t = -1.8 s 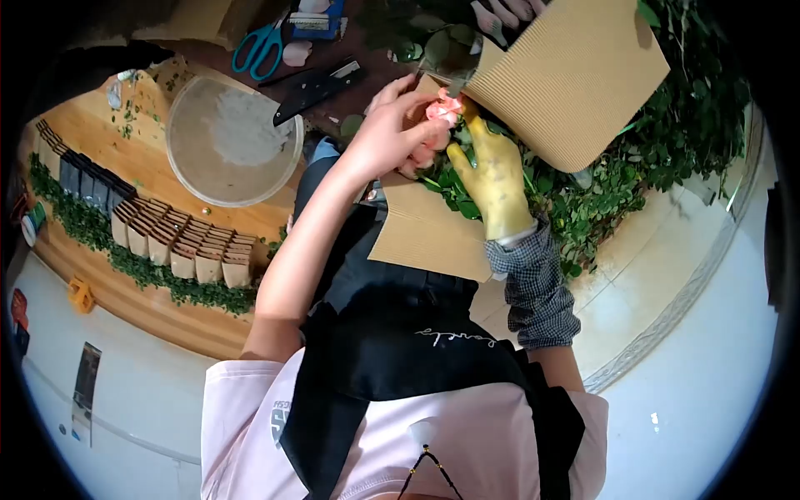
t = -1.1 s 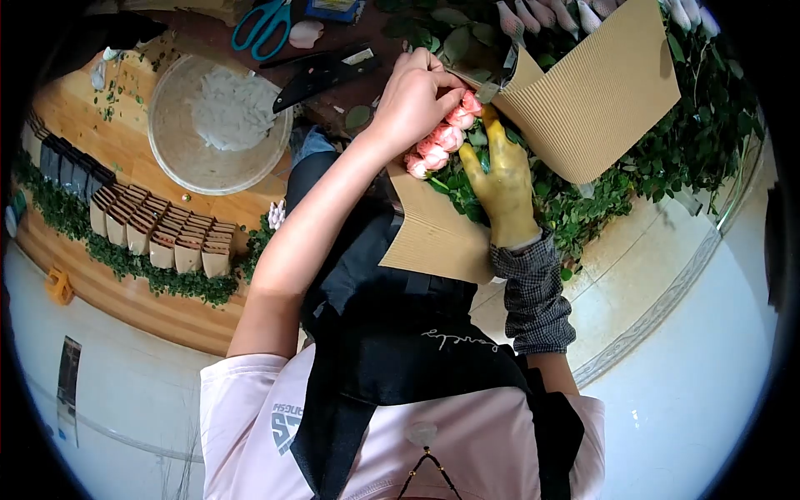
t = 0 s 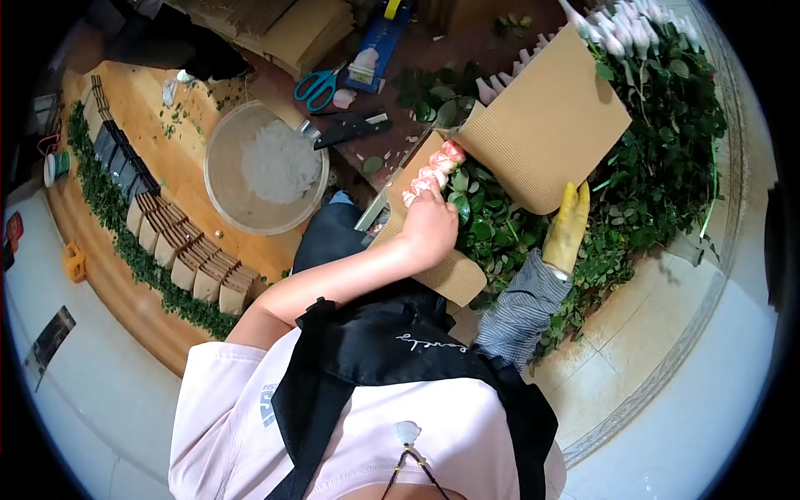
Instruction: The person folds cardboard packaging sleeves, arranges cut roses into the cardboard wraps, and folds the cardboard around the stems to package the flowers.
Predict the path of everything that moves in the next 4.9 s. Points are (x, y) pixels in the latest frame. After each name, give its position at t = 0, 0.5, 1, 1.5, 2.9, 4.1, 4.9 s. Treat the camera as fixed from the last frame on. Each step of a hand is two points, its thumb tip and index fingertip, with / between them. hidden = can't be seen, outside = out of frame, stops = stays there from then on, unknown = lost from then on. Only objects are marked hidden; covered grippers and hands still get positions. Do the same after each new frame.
corrugated cardboard wrap: (535, 140) (473, 242) (444, 198) (443, 198) (464, 183) (454, 210) (478, 202)
bunch of pink roses: (472, 200) (421, 180) hidden hidden hidden hidden hidden
small cardboard insert: hidden hidden (307, 25) (310, 26) (436, 240) (434, 197) (448, 169)
long-stemmed pink rose: hidden hidden hidden hidden hidden (529, 251) (494, 249)
left hand: (445, 225)/(433, 211) (442, 220)/(437, 206) (303, 39)/(289, 22) (296, 50)/(291, 39) (451, 229)/(445, 220) (449, 166)/(440, 183) (430, 225)/(435, 211)
right hand: (576, 187)/(594, 173) (473, 194)/(475, 161) (435, 208)/(456, 162) (437, 207)/(458, 162) (437, 213)/(462, 170) (567, 310)/(562, 311) (579, 170)/(592, 161)

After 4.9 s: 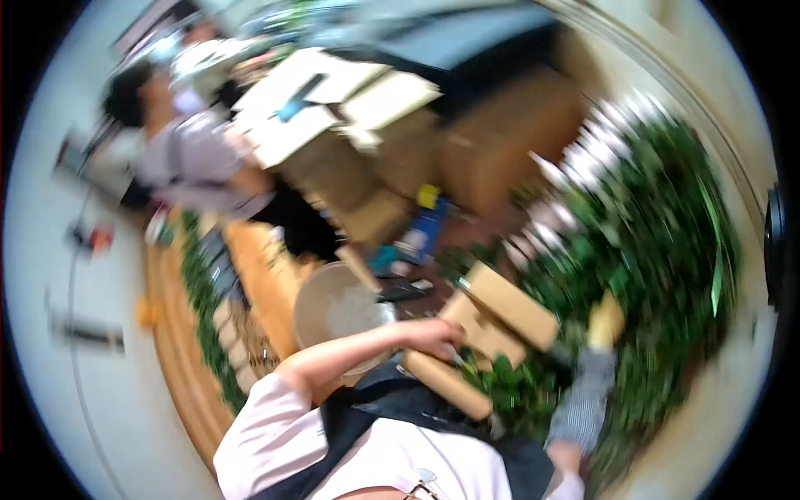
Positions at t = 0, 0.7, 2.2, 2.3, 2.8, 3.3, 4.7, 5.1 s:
long-stemmed pink rose: (502, 381) (481, 368) (496, 380) (499, 379) (497, 378) (499, 377) (506, 386) (491, 385)
long-stemmed pink rose: hidden hidden (582, 302) (579, 304) (569, 312) (601, 314) (594, 281) (510, 362)
right hand: (595, 304)/(607, 291) (578, 301)/(589, 295) (596, 329)/(609, 310) (585, 334)/(595, 319) (561, 355)/(574, 345) (640, 336)/(659, 327) (606, 368)/(613, 350) (531, 407)/(534, 406)

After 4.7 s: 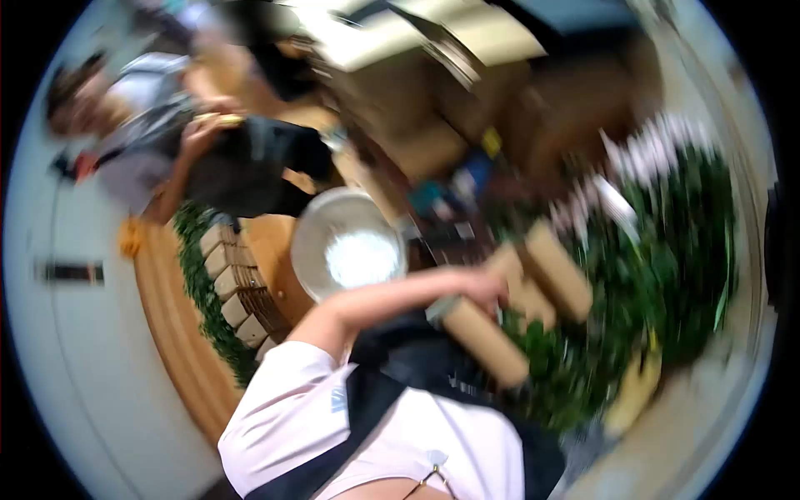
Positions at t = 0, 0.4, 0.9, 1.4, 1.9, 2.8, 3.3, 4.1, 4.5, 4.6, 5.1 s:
long-stemmed pink rose: (540, 352) (529, 350) (530, 352) (525, 351) (522, 345) (523, 345) (522, 347) (521, 343) (522, 351) stops
long-stemmed pink rose: (641, 275) (536, 327) (537, 345) (537, 345) (533, 343) (536, 339) (535, 339) (533, 339) (534, 345) stops
long-stemmed pink rose: hidden hidden hidden (635, 295) (538, 333) (546, 329) (545, 330) stops
long-stemmed pink rose: hidden hidden hidden hidden hidden (612, 291) (566, 330) (541, 321) (549, 336) stops
long-stemmed pink rose: hidden hidden hidden hidden hidden hidden hidden hidden (612, 274) (609, 270) (621, 298)
left hand: (491, 318)/(500, 310) (494, 315)/(499, 308) (494, 312)/(518, 296) (495, 304)/(511, 295) (501, 306)/(512, 295) (498, 305)/(511, 295) (498, 307)/(522, 285) stops
right hand: (637, 353)/(644, 338) (548, 375)/(551, 374) (566, 373)/(577, 352) (625, 350)/(632, 344) (544, 372)/(545, 362) (626, 353)/(632, 342) (599, 395)/(608, 381) (549, 365)/(555, 350) (627, 329)/(634, 325) (623, 324)/(632, 323) (642, 383)/(649, 378)

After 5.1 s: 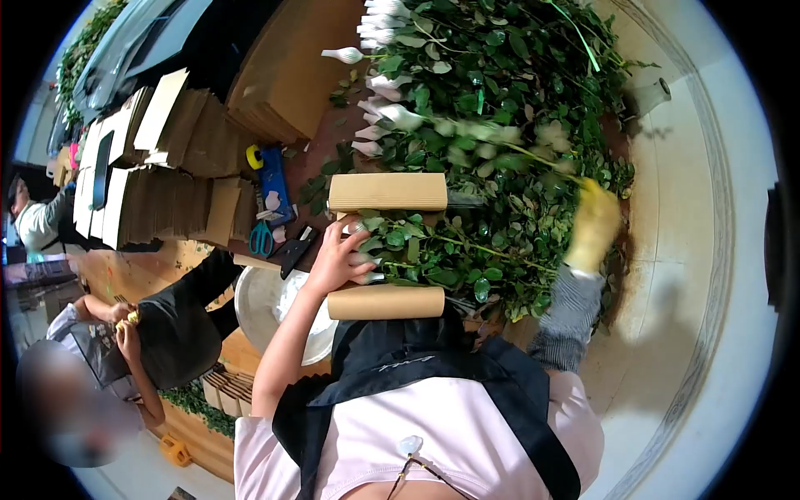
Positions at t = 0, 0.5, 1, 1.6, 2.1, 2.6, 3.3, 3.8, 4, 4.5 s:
long-stemmed pink rose: (431, 276) hidden hidden hidden hidden hidden (405, 273) (406, 270) (403, 271) (412, 271)
long-stemmed pink rose: (435, 260) hidden hidden hidden hidden hidden (409, 255) (405, 257) (405, 256) (416, 254)
long-stemmed pink rose: (435, 246) hidden hidden hidden hidden hidden (415, 233) (418, 233) (416, 233) (422, 230)
long-stemmed pink rose: (448, 240) hidden hidden hidden hidden hidden (396, 223) stops
long-stemmed pink rose: (488, 140) (446, 246) (425, 236) (416, 238) (419, 231) (415, 235) (414, 228) stops
left hand: (369, 266)/(366, 233) (366, 265)/(360, 235) (369, 267)/(356, 246) (374, 265)/(379, 237) (376, 266)/(380, 244) (368, 268)/(366, 234) (350, 271)/(351, 273) (358, 263)/(348, 254) (362, 256)/(354, 250) (287, 236)/(293, 245)
right hand: (581, 193)/(584, 182) (549, 276)/(549, 264) (481, 274)/(485, 250) (466, 259)/(475, 244) (461, 244)/(469, 226) (410, 255)/(402, 218) (385, 278)/(391, 266) (386, 264)/(400, 253) (385, 265)/(400, 255) (392, 268)/(399, 257)

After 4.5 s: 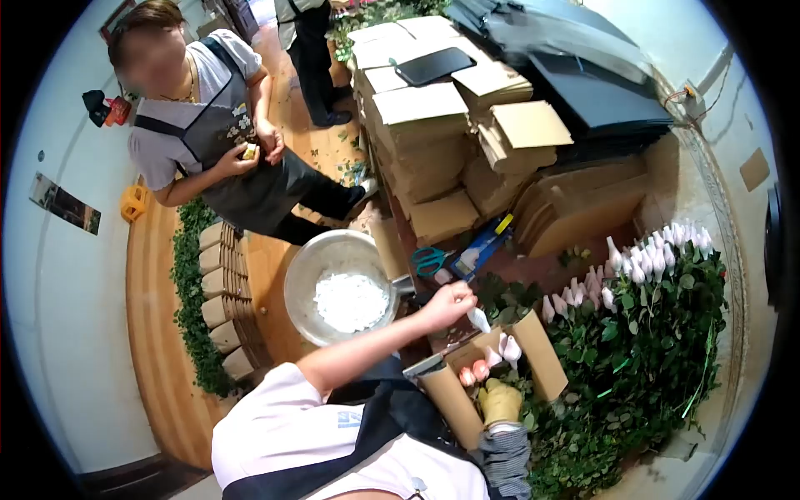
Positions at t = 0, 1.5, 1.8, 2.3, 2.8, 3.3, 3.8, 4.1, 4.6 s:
long-stemmed pink rose: (500, 401) (494, 392) (491, 393) (493, 393) (496, 394) (500, 394) (491, 388) stops
left hand: (477, 306)/(470, 313) (498, 344)/(495, 333) (499, 345)/(496, 347) (481, 339)/(472, 336) (493, 336)/(488, 337) (386, 299)/(382, 292) (467, 351)/(473, 348) (462, 355)/(472, 351) (458, 366)/(466, 365)
right hand: (478, 391)/(488, 389) (504, 377)/(506, 383) (510, 379)/(512, 378) (505, 376)/(515, 372) (510, 374)/(515, 371) (511, 380)/(519, 372) (473, 380)/(487, 378) stops

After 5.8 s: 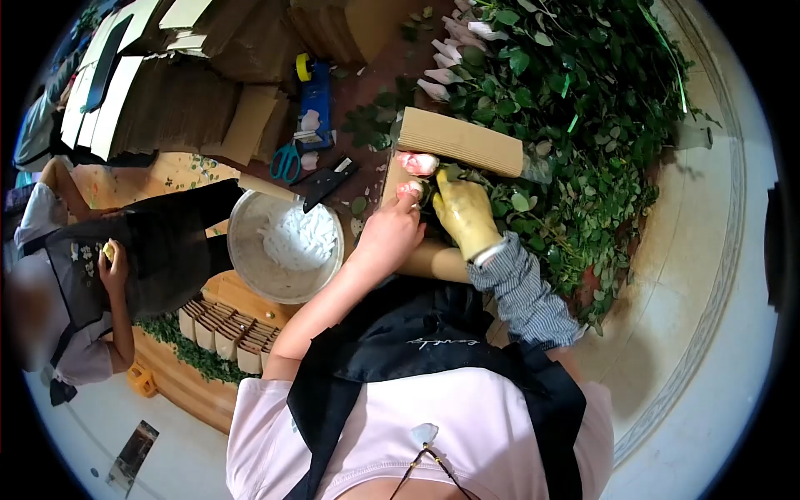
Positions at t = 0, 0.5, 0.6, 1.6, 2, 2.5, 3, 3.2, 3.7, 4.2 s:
long-stemmed pink rose: (475, 181) (480, 184) (480, 184) (480, 200) (474, 199) (470, 198) (469, 198) (477, 195) (465, 174) (461, 165)
left hand: (418, 228)/(410, 218) (391, 185)/(394, 173) (399, 184)/(389, 165) (424, 180)/(416, 160) (426, 187)/(417, 162) (425, 190)/(419, 163) (422, 194)/(418, 169) (423, 196)/(417, 171) stops
right hand: (434, 193)/(442, 186) (432, 194)/(446, 188) (431, 195)/(445, 187) (443, 181)/(439, 160) (447, 182)/(442, 159) (443, 184)/(437, 162) (438, 184)/(429, 160) (438, 184)/(428, 158) (439, 181)/(432, 161) (429, 179)/(425, 151)

